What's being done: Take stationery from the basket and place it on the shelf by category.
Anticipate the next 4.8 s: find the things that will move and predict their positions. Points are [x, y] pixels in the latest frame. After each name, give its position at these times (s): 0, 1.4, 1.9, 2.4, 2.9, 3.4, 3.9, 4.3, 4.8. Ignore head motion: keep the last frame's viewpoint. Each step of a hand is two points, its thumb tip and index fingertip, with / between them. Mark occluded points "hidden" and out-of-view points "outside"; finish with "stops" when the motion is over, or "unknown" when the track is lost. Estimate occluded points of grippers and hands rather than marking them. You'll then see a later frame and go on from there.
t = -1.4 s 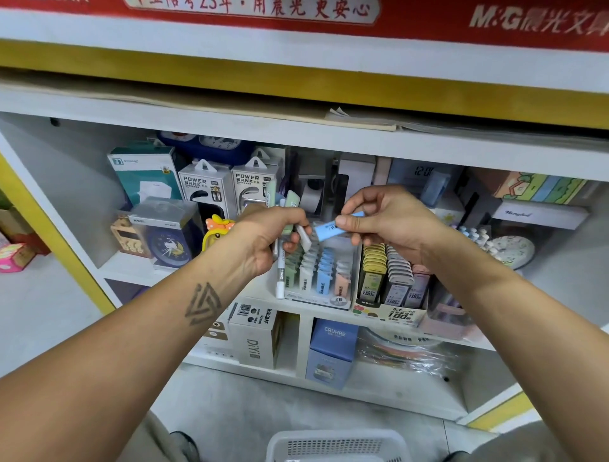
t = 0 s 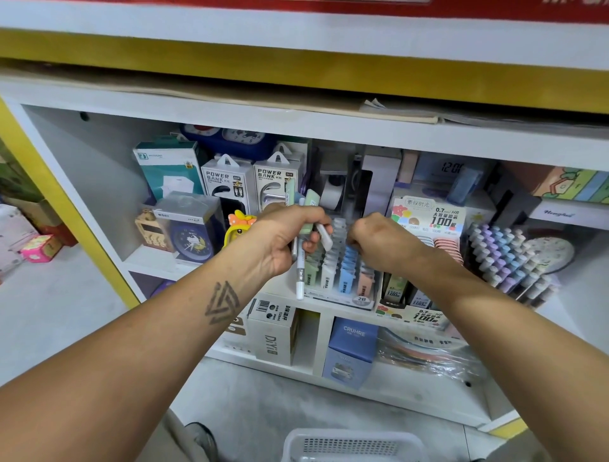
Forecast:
white eraser: [324, 236] [357, 213] [354, 211] hidden hidden hidden hidden hidden hidden
white mechanical pencil: [301, 263] [295, 257] [292, 255] [301, 260] [305, 262] [326, 250] [374, 227] [467, 219] [551, 271]
white eraser: hidden hidden hidden hidden hidden hidden hidden [380, 237] [430, 255]
green eraser: [309, 210] [300, 204] [295, 203] [307, 208] [311, 211] [312, 224] [322, 232] [365, 243] [413, 262]
left hand: [328, 227]/[323, 223] [317, 219]/[311, 213] [312, 218]/[306, 214] [323, 224]/[318, 218] [328, 225]/[324, 221] [329, 213]/[328, 214] [334, 215]/[338, 211] [391, 226]/[391, 224] [443, 245]/[439, 240]
right hand: [369, 245]/[358, 245] [363, 199]/[361, 192] [368, 205]/[359, 201] [376, 233]/[363, 233] [376, 245]/[366, 247] [327, 235]/[340, 242] [423, 220]/[412, 214] [527, 205]/[514, 198] [567, 233]/[583, 224]

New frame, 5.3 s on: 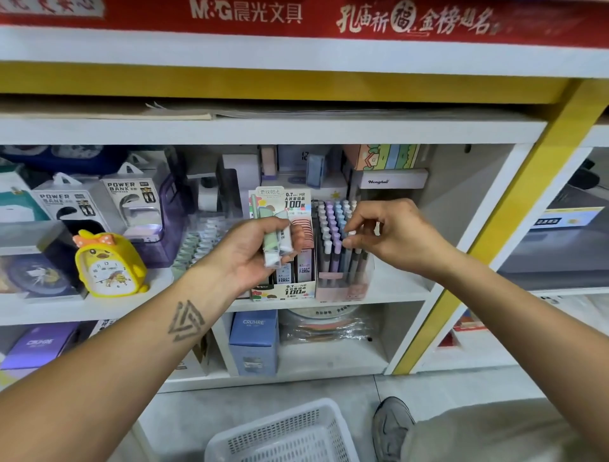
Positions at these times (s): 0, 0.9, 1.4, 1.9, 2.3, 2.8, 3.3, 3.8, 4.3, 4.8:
white eraser: [285, 238] [261, 203] [229, 212] hidden hidden hidden hidden hidden hidden hidden
green eraser: [271, 244] [227, 219] [169, 226] [166, 232] [173, 228] [190, 209] [189, 202] [193, 213] [195, 225] hidden
blue eraser: hidden hidden hidden hidden [160, 210] [171, 200] [135, 206] [121, 208] [126, 212] [132, 213]
green eraser: hidden [205, 201] [174, 206] [144, 210] [148, 209] [157, 202] [121, 208] [107, 211] [110, 213] [118, 214]
white eraser: hidden [230, 245] [163, 249] [157, 254] [157, 251] [176, 241] [141, 245] [129, 250] [132, 251] [134, 255]
left hand: [291, 227]/[294, 224] [243, 202]/[252, 207] [178, 215]/[181, 223] [173, 219]/[180, 228] [178, 215]/[188, 223] [188, 199]/[198, 206] [153, 213]/[159, 214] [144, 216]/[146, 215] [147, 221]/[149, 221] [151, 225]/[156, 224]
right hand: [342, 242]/[349, 235] [271, 209]/[265, 197] [242, 200]/[235, 197] [240, 228]/[227, 229] [240, 236]/[234, 236] [191, 225]/[196, 222] [200, 209]/[199, 204] [199, 205]/[192, 193] [202, 222]/[190, 218] [202, 222]/[190, 223]

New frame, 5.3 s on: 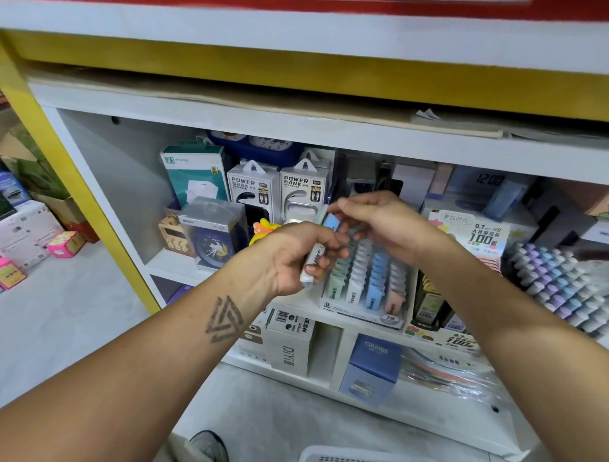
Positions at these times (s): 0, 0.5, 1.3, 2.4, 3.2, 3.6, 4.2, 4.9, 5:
blue eraser: [330, 223] [361, 224] [388, 222] hidden hidden hidden hidden hidden hidden
green eraser: [321, 216] [317, 212] [329, 210] [341, 239] [343, 232] [345, 231] [348, 228] [352, 231] [351, 232]
white eraser: [312, 263] [313, 253] [326, 256] [326, 263] [319, 264] [316, 264] [307, 265] hidden hidden
left hand: [337, 249]/[347, 243] [342, 226]/[346, 230] [352, 223]/[356, 233] [344, 236]/[353, 240] [346, 229]/[353, 228] [348, 232]/[342, 230] [332, 234]/[333, 230] [337, 268]/[341, 247] [337, 268]/[341, 248]
right hand: [336, 210]/[327, 213] [376, 222]/[374, 216] [393, 215]/[392, 209] [394, 244]/[383, 243] [400, 245]/[387, 247] [380, 235]/[364, 232] [362, 221]/[360, 214] [373, 227]/[360, 225] [373, 228]/[360, 227]

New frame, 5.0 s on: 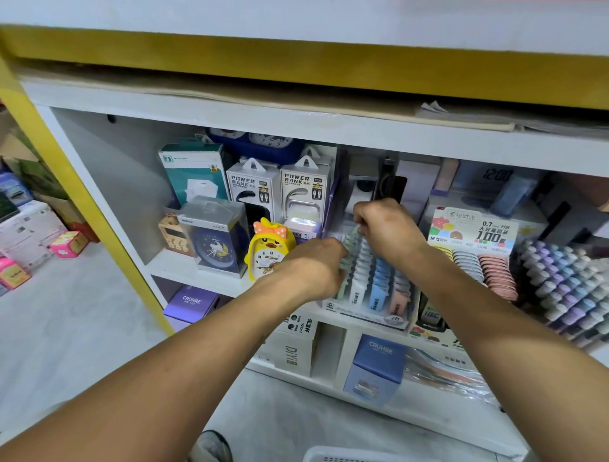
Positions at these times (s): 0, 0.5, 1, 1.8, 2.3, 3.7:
white eraser: hidden hidden [361, 227] [409, 226] hidden hidden
left hand: [340, 267]/[344, 247] [342, 248]/[345, 238] [357, 189]/[372, 176] [376, 248]/[375, 227] [383, 291]/[396, 257] [413, 272]/[407, 242]
right hand: [378, 226]/[364, 225] [373, 233]/[348, 216] [376, 239]/[364, 234] [426, 216]/[417, 209] [419, 242]/[408, 244] [429, 285]/[437, 246]

